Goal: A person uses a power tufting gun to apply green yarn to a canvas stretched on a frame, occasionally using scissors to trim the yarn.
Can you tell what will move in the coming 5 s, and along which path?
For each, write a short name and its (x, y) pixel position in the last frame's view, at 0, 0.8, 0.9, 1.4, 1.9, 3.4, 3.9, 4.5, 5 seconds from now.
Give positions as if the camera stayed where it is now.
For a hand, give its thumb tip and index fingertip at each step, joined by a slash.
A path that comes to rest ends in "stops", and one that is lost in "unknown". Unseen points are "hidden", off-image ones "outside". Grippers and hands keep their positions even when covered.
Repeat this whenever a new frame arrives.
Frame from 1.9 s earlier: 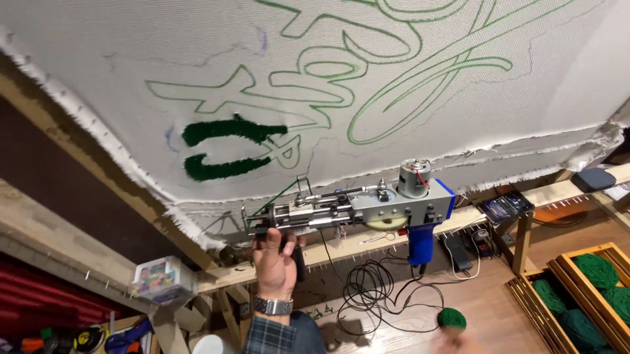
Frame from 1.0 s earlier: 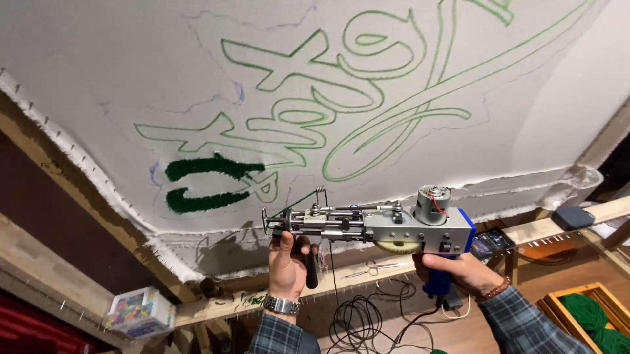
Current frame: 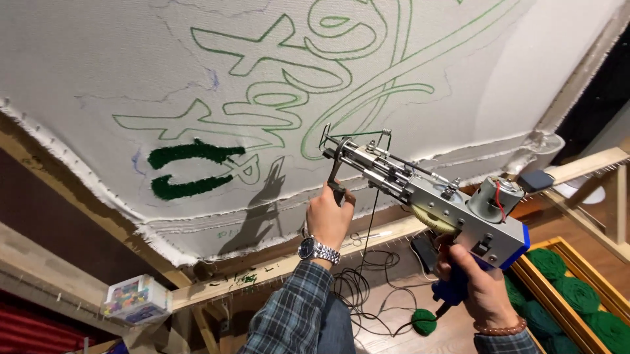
silver and blue tufting gun: (435, 206) (395, 233) (399, 240) (403, 224) (398, 224) (332, 218) (331, 214) (323, 204) (309, 187)
left hand: (346, 192)/(338, 190) (356, 223)/(359, 224) (355, 223)/(357, 226) (353, 210)/(352, 208) (347, 213)/(347, 214) (286, 203)/(290, 197) (284, 200)/(287, 194) (281, 189)/(283, 186) (279, 177)/(277, 174)
right hand: (453, 248)/(455, 239) (410, 285)/(431, 237) (415, 287)/(429, 247) (424, 287)/(434, 255) (418, 300)/(430, 262) (330, 279)/(327, 261) (333, 276)/(337, 252) (327, 265)/(334, 247) (305, 247)/(309, 232)

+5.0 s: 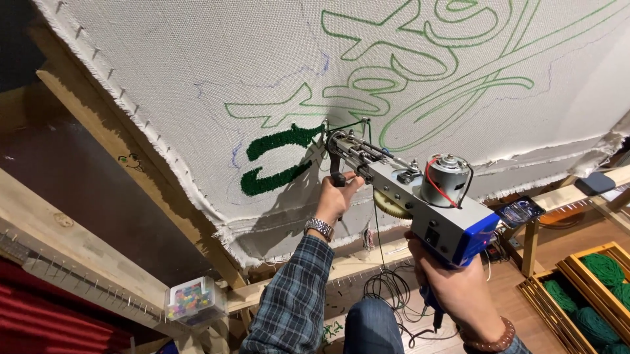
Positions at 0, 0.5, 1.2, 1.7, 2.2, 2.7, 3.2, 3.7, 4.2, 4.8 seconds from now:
silver and blue tufting gun: (404, 192) (398, 189) (443, 203) (479, 220) (464, 222) (450, 215) (418, 199) (400, 191) (425, 198) (484, 220)
left hand: (361, 180)/(352, 176) (360, 175)/(348, 173) (393, 192)/(375, 200) (417, 205)/(391, 212) (407, 211)/(386, 216) (399, 206)/(379, 208) (383, 189)/(369, 190) (366, 180)/(365, 185) (383, 188)/(382, 185) (428, 208)/(415, 213)
right hand: (419, 257)/(417, 240) (407, 250)/(409, 244) (458, 267)/(458, 264) (497, 286)/(495, 282) (484, 284)/(468, 263) (473, 276)/(468, 266) (441, 261)/(439, 246) (419, 248)/(414, 235) (441, 258)/(442, 258) (502, 282)/(496, 275)

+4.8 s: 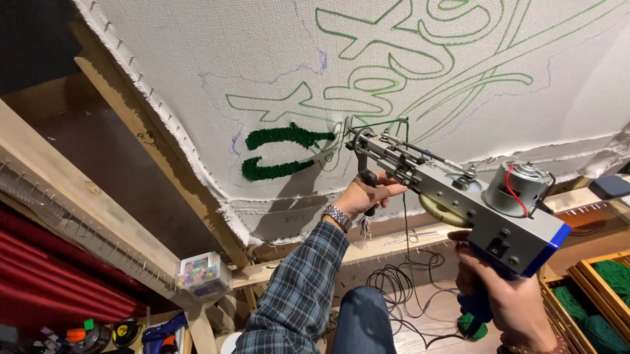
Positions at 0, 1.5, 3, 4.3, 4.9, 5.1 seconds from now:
silver and blue tufting gun: (453, 200) (397, 182) (459, 197) (481, 209) (452, 211) (456, 213)
left hand: (406, 189)/(394, 194) (371, 177)/(367, 183) (398, 187)/(403, 192) (323, 149)/(324, 150) (394, 206)/(387, 188) (381, 196)/(378, 180)
right hand: (461, 254)/(459, 249) (407, 229)/(407, 213) (472, 255)/(467, 247) (490, 266)/(478, 251) (466, 271)/(467, 268) (469, 273)/(472, 271)

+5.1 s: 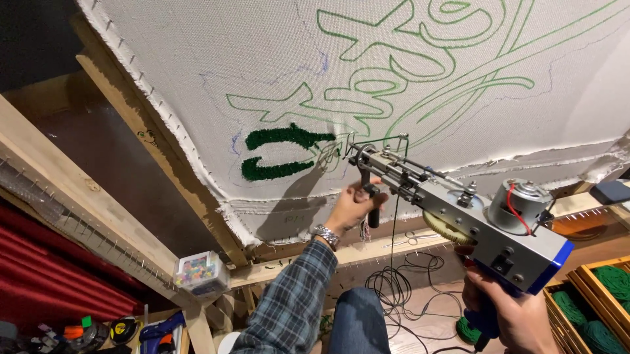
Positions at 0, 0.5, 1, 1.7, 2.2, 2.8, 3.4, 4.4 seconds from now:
silver and blue tufting gun: (458, 214) (470, 215) (455, 215) (442, 206) (437, 202) (409, 186) (395, 176) (467, 203)
left hand: (383, 197)/(380, 181) (343, 152)/(340, 149) (390, 205)/(391, 190) (395, 197)/(393, 198) (393, 193)/(389, 196) (379, 179)/(375, 177) (369, 170)/(365, 170) (406, 189)/(409, 195)
right hand: (470, 275)/(473, 272) (483, 272)/(482, 271) (467, 273)/(470, 272) (454, 258)/(445, 243) (450, 257)/(445, 244) (424, 243)/(427, 242) (406, 229)/(406, 228) (480, 260)/(469, 255)

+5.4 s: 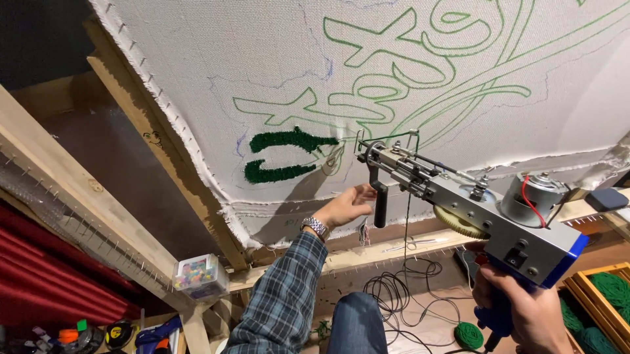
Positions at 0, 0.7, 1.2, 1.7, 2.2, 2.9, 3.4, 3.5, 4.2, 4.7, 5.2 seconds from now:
silver and blue tufting gun: (471, 209) (449, 208) (433, 195) (399, 185) (404, 182) (458, 205) (486, 215) (489, 216) (493, 220) (488, 224) (486, 227)
left hand: (373, 210)/(382, 193) (402, 205)/(402, 208) (396, 194)/(395, 198) (375, 183)/(367, 191) (378, 177)/(374, 173) (406, 201)/(408, 203) (368, 176)/(376, 171) (345, 156)/(345, 158) (367, 169)/(355, 154) (345, 147)/(339, 126) (345, 158)/(324, 136)
right hand: (483, 269)/(487, 275) (467, 264)/(455, 249) (451, 251)/(448, 250) (412, 238)/(408, 224) (416, 237)/(419, 236) (473, 262)/(470, 258) (502, 277)/(494, 267) (503, 278)/(492, 264) (509, 282)/(501, 275) (505, 285)/(486, 263) (503, 288)/(499, 284)

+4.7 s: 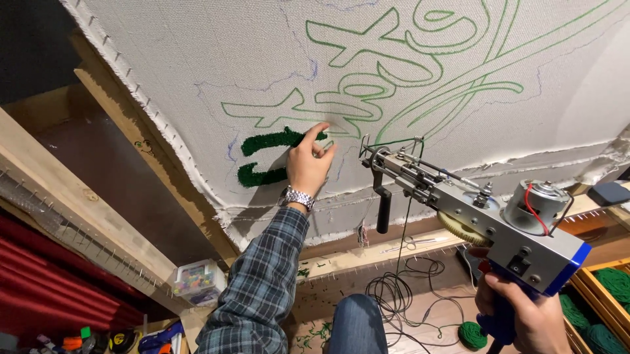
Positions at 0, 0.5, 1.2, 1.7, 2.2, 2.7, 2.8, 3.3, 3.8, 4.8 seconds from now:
silver and blue tufting gun: (472, 216) (471, 219) (453, 234) (430, 226) (418, 232) (413, 239) (413, 242) (401, 248) (378, 223) (332, 179)
left hand: (334, 146)/(327, 125) (333, 157)/(313, 136) (402, 215)/(388, 223) (381, 214)/(378, 215) (361, 219)/(354, 214) (354, 222)/(347, 219) (354, 224)/(347, 222) (345, 228)/(340, 230) (320, 208)/(322, 207) (288, 174)/(293, 176)
right hand: (489, 274)/(471, 254) (488, 278)/(485, 274) (476, 287)/(461, 262) (466, 291)/(455, 276) (437, 287)/(442, 284) (427, 288)/(426, 273) (426, 290)/(426, 272) (409, 291)/(404, 282) (388, 284)/(377, 264) (331, 242)/(326, 231)

